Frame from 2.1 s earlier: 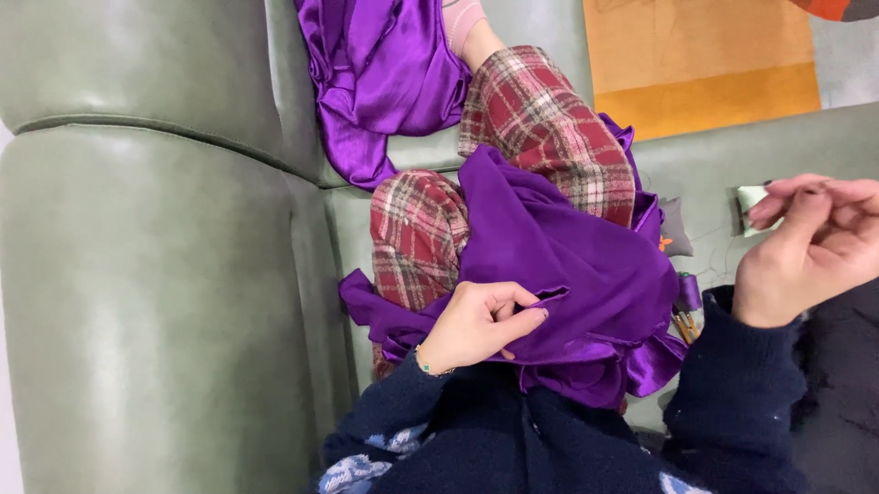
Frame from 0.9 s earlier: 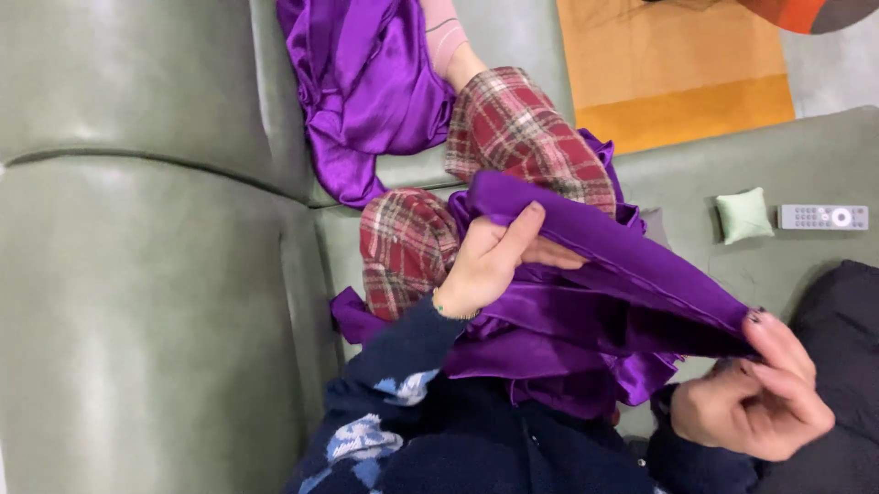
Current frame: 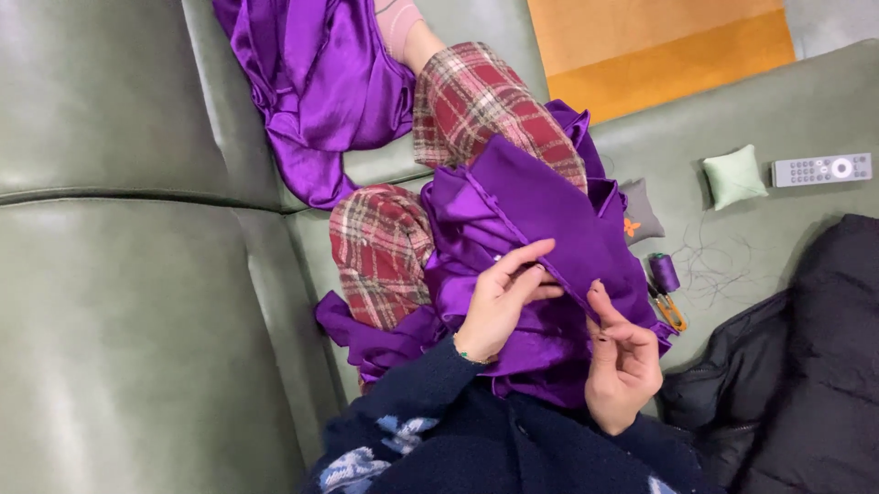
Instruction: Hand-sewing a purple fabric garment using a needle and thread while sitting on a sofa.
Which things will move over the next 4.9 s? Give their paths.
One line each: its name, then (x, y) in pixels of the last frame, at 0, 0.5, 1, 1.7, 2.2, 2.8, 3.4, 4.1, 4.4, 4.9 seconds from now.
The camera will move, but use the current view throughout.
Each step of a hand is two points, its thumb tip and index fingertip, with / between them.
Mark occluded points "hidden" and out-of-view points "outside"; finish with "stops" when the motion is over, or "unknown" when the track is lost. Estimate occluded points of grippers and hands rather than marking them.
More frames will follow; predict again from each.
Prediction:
sewing needle with thread: (592, 327) (543, 296) (533, 305) (529, 313) (530, 317) (520, 310) (519, 319) stops
left hand: (542, 272)/(555, 248) (527, 294)/(523, 254) (522, 303)/(518, 268) (523, 310)/(519, 274) (522, 317)/(515, 272) (510, 304)/(505, 277) (510, 317)/(506, 281) (511, 322)/(505, 275) (501, 308)/(498, 278) (504, 318)/(500, 281)
right hand: (603, 331)/(606, 338) (557, 297)/(553, 288) (549, 314)/(545, 298) (541, 320)/(540, 307) (535, 319)/(540, 312) (539, 318)/(529, 308) (542, 327)/(528, 318) (529, 324)/(526, 324) (537, 318)/(528, 317) (537, 319)/(526, 320)

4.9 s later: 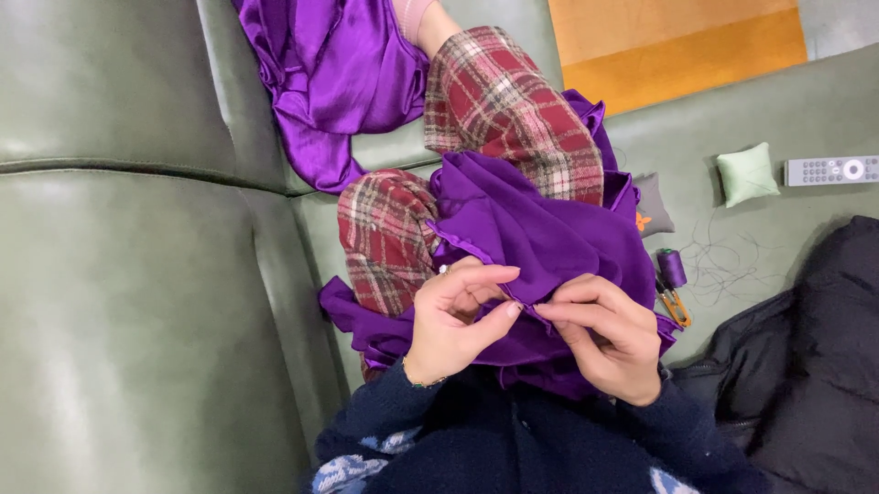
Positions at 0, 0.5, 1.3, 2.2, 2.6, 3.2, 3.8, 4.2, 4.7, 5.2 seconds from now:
sewing needle with thread: (530, 307) (529, 309) (527, 312) (522, 301) (521, 305) (521, 309) (532, 286) (551, 284) (750, 195) (741, 202)
left hand: (516, 308)/(514, 270) (518, 309)/(509, 270) (518, 315)/(513, 269) (506, 297)/(500, 263) (510, 305)/(504, 264) (513, 310)/(505, 270) (521, 286)/(527, 259) (533, 300)/(540, 263) (523, 305)/(531, 303) (539, 307)/(541, 296)
right hand: (551, 309)/(541, 310) (544, 311)/(537, 312) (542, 308)/(536, 312) (546, 301)/(531, 302) (549, 303)/(532, 305) (539, 303)/(530, 310) (544, 281)/(550, 277) (562, 275)/(562, 274) (749, 192)/(756, 201) (758, 195)/(773, 209)

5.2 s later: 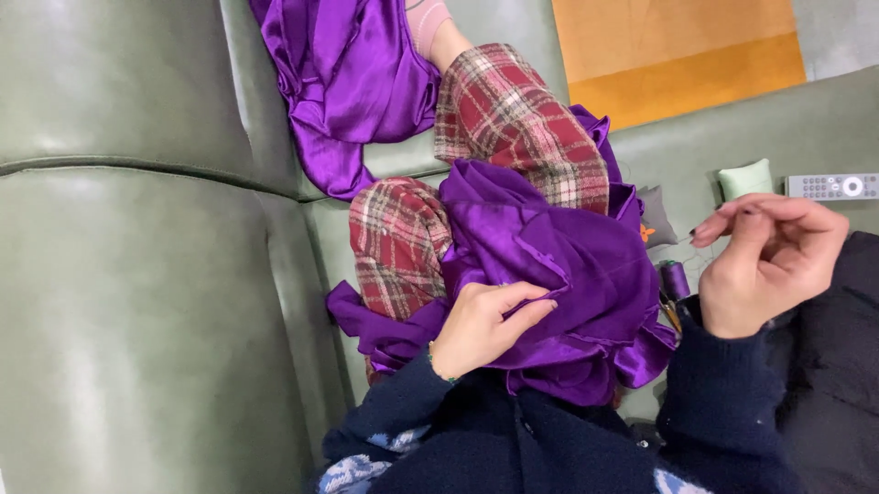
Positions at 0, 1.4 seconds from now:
sewing needle with thread: (743, 207) (554, 296)
left hand: (548, 307)/(549, 297) (518, 284)/(502, 251)
right hand: (759, 200)/(774, 214) (564, 290)/(562, 294)

